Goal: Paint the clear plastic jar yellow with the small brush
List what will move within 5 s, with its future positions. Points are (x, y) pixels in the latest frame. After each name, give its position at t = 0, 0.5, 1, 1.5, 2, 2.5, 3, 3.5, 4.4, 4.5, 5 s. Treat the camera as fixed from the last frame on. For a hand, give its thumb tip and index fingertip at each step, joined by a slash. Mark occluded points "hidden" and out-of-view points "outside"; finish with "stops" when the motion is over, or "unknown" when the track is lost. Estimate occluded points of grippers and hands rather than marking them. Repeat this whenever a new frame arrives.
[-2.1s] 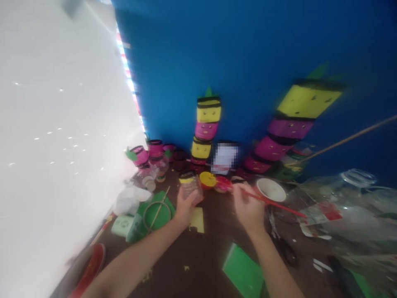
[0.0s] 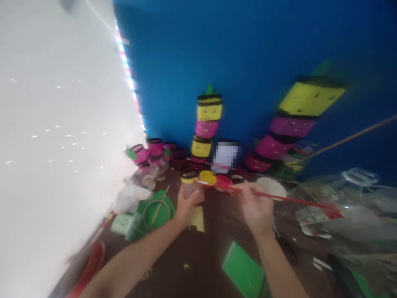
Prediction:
small red-handled paintbrush: (264, 195) (267, 193) (272, 193) (259, 188) (263, 187) (259, 191) (259, 190) (270, 191) (274, 196) (271, 192) (259, 191)
right hand: (244, 187)/(238, 187) (248, 186)/(243, 186) (256, 185)/(251, 186) (249, 180)/(243, 184) (257, 180)/(251, 184) (247, 186)/(242, 185) (247, 185)/(243, 185) (254, 182)/(250, 184) (254, 184)/(249, 185) (258, 184)/(252, 185) (245, 186)/(241, 185)

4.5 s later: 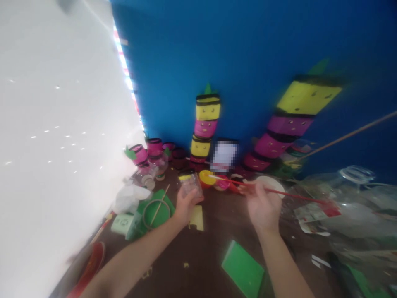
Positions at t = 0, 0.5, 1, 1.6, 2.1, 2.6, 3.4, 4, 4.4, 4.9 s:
small red-handled paintbrush: (269, 190) (257, 189) (258, 189) (260, 189) (262, 189) (258, 189) (250, 190) (258, 191) (262, 191) (263, 190)
right hand: (256, 182)/(250, 183) (244, 184)/(240, 184) (248, 183)/(243, 183) (248, 183)/(243, 183) (250, 183)/(246, 183) (247, 183)/(243, 184) (231, 184)/(229, 185) (247, 184)/(242, 185) (250, 183)/(245, 185) (249, 183)/(246, 184)

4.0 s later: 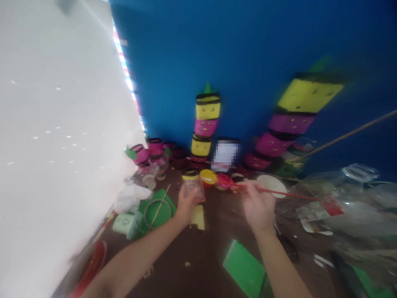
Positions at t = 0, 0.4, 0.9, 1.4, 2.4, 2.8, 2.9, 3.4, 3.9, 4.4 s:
small red-handled paintbrush: (259, 190) (263, 190) (264, 189) (265, 189) (251, 192) (261, 194) (272, 197) (260, 189) (263, 189) (268, 190)
right hand: (248, 183)/(243, 184) (251, 182)/(246, 184) (250, 182)/(246, 183) (249, 183)/(245, 183) (230, 185)/(228, 185) (240, 183)/(237, 184) (253, 184)/(248, 184) (251, 182)/(244, 184) (253, 182)/(246, 184) (254, 182)/(249, 184)

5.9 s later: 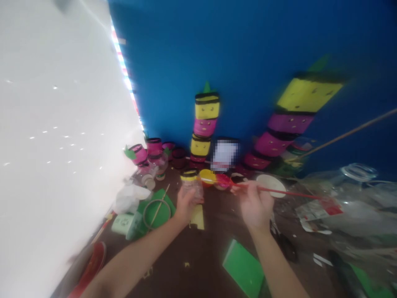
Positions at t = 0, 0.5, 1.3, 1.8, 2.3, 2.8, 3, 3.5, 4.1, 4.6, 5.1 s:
small red-handled paintbrush: (261, 189) (259, 188) (272, 191) (248, 191) (265, 189) (266, 188) (261, 187) (264, 188) (263, 187) (266, 187) (261, 187)
red double pot of yellow and pink paint: (214, 179) (214, 179) (214, 179) (214, 179) (218, 187) stops
right hand: (250, 183)/(244, 184) (252, 182)/(245, 184) (251, 181)/(248, 181) (229, 185)/(227, 185) (243, 182)/(239, 185) (258, 181)/(250, 183) (251, 181)/(244, 183) (254, 182)/(248, 184) stops

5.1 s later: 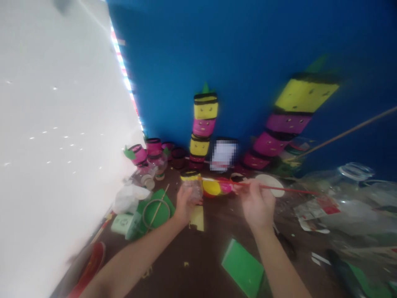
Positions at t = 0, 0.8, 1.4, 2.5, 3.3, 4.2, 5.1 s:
small red-handled paintbrush: (259, 186) (267, 188) (267, 187) (252, 185) (253, 185) (265, 187) (271, 194)
left hand: (191, 187)/(193, 184) (193, 188)/(192, 183) (190, 187)/(194, 184) (187, 186)/(196, 186) (187, 186)/(196, 185) (182, 183)/(194, 183) (195, 186)/(185, 181)
right hand: (253, 180)/(247, 183) (251, 182)/(246, 183) (256, 181)/(250, 183) (250, 177)/(246, 181) (247, 180)/(244, 183) (254, 180)/(251, 182) (242, 185)/(240, 188)

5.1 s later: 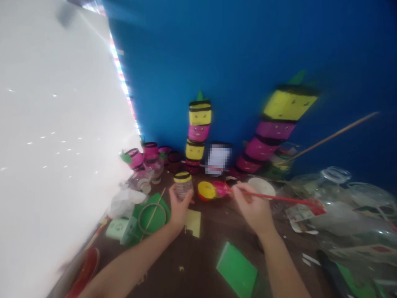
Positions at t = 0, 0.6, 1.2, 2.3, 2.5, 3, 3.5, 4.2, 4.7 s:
small red-handled paintbrush: (261, 196) (246, 192) (246, 204) (255, 191) (255, 191) (253, 190) stops
left hand: (190, 190)/(181, 185) (191, 190)/(184, 186) (190, 190)/(184, 186) (188, 189)/(188, 185) (188, 189)/(188, 186) (188, 189)/(188, 185) (188, 190)/(188, 186) (184, 189)/(187, 188) (182, 189)/(187, 188)
right hand: (235, 188)/(232, 191) (229, 188)/(226, 192) (224, 196)/(223, 199) (237, 185)/(233, 187) stops

